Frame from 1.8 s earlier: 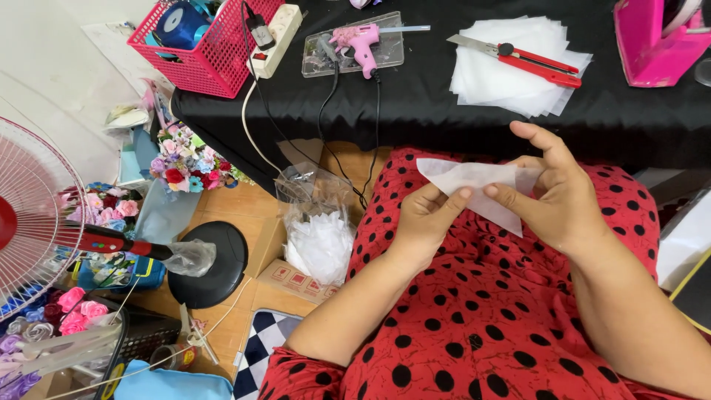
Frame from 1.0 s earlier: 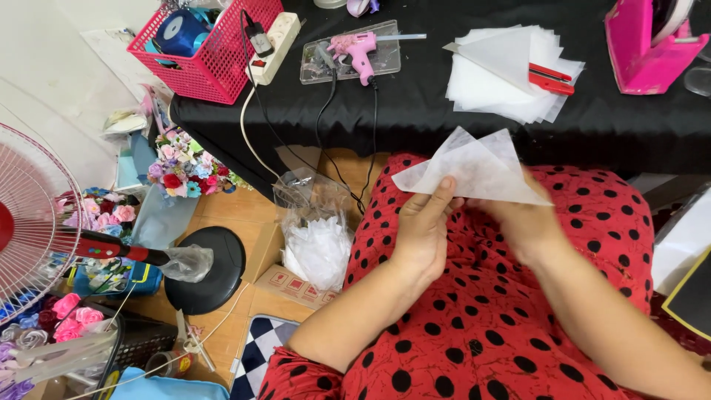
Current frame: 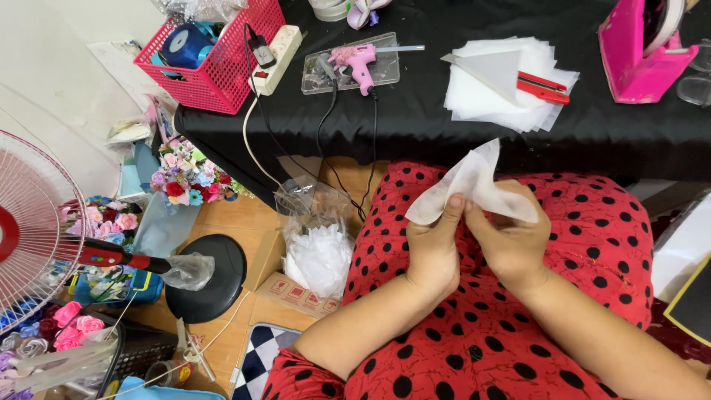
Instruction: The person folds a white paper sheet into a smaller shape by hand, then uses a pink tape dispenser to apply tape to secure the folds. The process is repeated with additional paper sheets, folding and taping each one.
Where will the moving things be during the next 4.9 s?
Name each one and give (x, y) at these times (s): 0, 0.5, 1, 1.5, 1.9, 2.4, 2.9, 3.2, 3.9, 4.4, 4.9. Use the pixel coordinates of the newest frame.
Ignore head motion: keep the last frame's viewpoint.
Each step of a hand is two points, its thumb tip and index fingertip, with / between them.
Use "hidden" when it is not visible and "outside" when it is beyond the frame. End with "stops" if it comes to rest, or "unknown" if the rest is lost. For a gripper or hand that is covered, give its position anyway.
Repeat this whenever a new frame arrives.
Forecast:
white paper sheet: (472, 187) (461, 184) (476, 189) (482, 190) (490, 194) (498, 202) (516, 219) (511, 218) (499, 218) (503, 247) (484, 227)
left hand: (462, 195)/(456, 184) (466, 196)/(457, 179) (472, 203)/(467, 194) (481, 207)/(472, 193) (489, 206)/(476, 201) (494, 218)/(481, 206) (493, 224)/(496, 209) (493, 222)/(495, 215) (476, 215)/(492, 211) (489, 244)/(497, 241) (484, 233)/(489, 227)
right hand: (466, 206)/(484, 196) (473, 206)/(472, 204) (471, 206)/(477, 189) (488, 201)/(493, 197) (491, 210)/(490, 205) (502, 215)/(497, 211) (509, 228)/(506, 217) (503, 227)/(509, 219) (499, 219)/(497, 225) (501, 241)/(506, 220) (502, 240)/(514, 214)

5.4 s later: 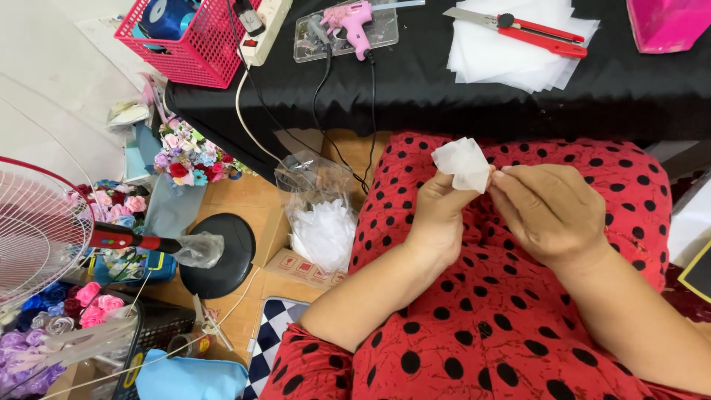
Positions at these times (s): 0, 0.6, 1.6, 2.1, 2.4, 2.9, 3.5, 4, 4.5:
white paper sheet: (463, 163) (480, 164) (513, 158) (522, 182) (518, 187) (494, 166) (494, 165) (472, 152) (466, 148)
left hand: (486, 184)/(484, 165) (495, 186)/(495, 185) (512, 186)/(511, 179) (511, 198)/(510, 181) (511, 211)/(511, 208) (499, 188)/(496, 173) (497, 186)/(497, 170) (484, 174)/(483, 159) (480, 168)/(476, 155)
right hand: (489, 176)/(498, 174) (508, 186)/(501, 189) (517, 184)/(518, 177) (526, 197)/(509, 186) (514, 213)/(504, 201) (497, 183)/(511, 178) (508, 193)/(496, 193) (495, 176)/(502, 178) (560, 118)/(568, 112)

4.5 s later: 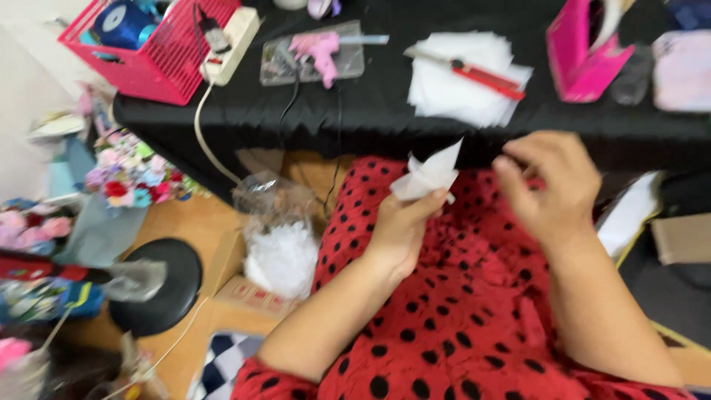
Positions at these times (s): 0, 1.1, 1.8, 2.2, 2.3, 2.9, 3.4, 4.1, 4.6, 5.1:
white paper sheet: (429, 176) (428, 174) (429, 176) (428, 176) (428, 176) (430, 174) (429, 172) (427, 171) (425, 169) (451, 178)
pink tape dispenser: (584, 51) (579, 46) (562, 48) (565, 48) (564, 47) (570, 35) (576, 33) (581, 34) (573, 54) (573, 54)
left hand: (442, 193)/(438, 182) (441, 192)/(440, 178) (441, 193)/(440, 181) (441, 193)/(439, 181) (441, 193)/(439, 181) (443, 192)/(442, 183) (443, 191)/(442, 183) (441, 189)/(438, 179) (439, 187)/(435, 177) (459, 202)/(456, 187)
right hand: (508, 153)/(514, 148) (613, 46)/(608, 50) (611, 48)/(609, 55) (619, 49)/(614, 51) (622, 48)/(619, 51) (619, 62)/(619, 58) (615, 70)/(616, 66) (607, 65)/(602, 57) (535, 104)/(537, 113) (478, 220)/(475, 223)

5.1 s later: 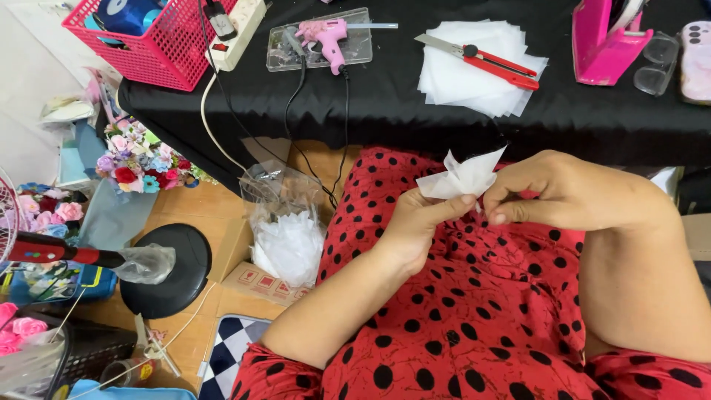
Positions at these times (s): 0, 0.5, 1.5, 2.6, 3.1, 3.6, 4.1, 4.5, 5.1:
white paper sheet: (462, 177) (467, 182) (443, 176) (449, 177) (445, 178) (449, 180) (442, 174) (455, 187) (446, 182)
left hand: (471, 201)/(468, 185) (474, 207)/(473, 188) (461, 196)/(457, 182) (463, 197)/(460, 186) (465, 193)/(456, 179) (467, 193)/(456, 178) (461, 190)/(452, 176) (471, 201)/(461, 186) (468, 199)/(458, 182)
right hand: (490, 222)/(487, 225) (484, 213)/(471, 206) (474, 193)/(478, 196) (474, 197)/(477, 196) (499, 179)/(501, 157) (470, 203)/(472, 205) (462, 203)/(475, 181) (478, 202)/(462, 203) (468, 205)/(471, 207)

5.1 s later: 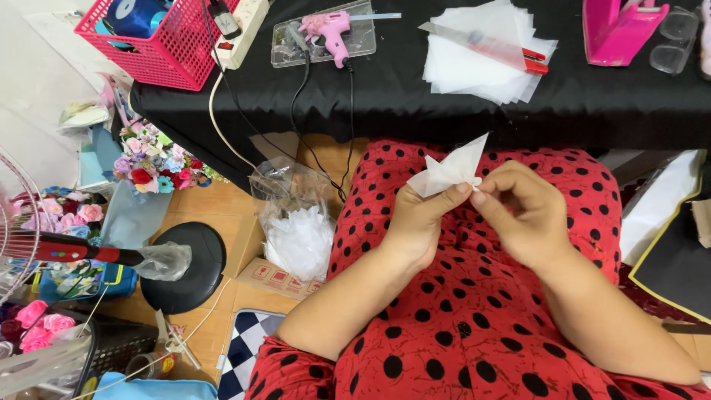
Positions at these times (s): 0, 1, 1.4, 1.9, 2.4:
white paper sheet: (450, 170) (457, 167) (465, 172) (456, 168) (423, 159)
left hand: (472, 187)/(462, 169) (473, 185)/(467, 174) (481, 192)/(474, 178) (469, 191)/(460, 176) (408, 186)/(399, 156)
right hand: (473, 192)/(475, 194) (483, 184)/(472, 203) (489, 191)/(470, 207) (493, 184)/(475, 168) (441, 167)/(445, 165)

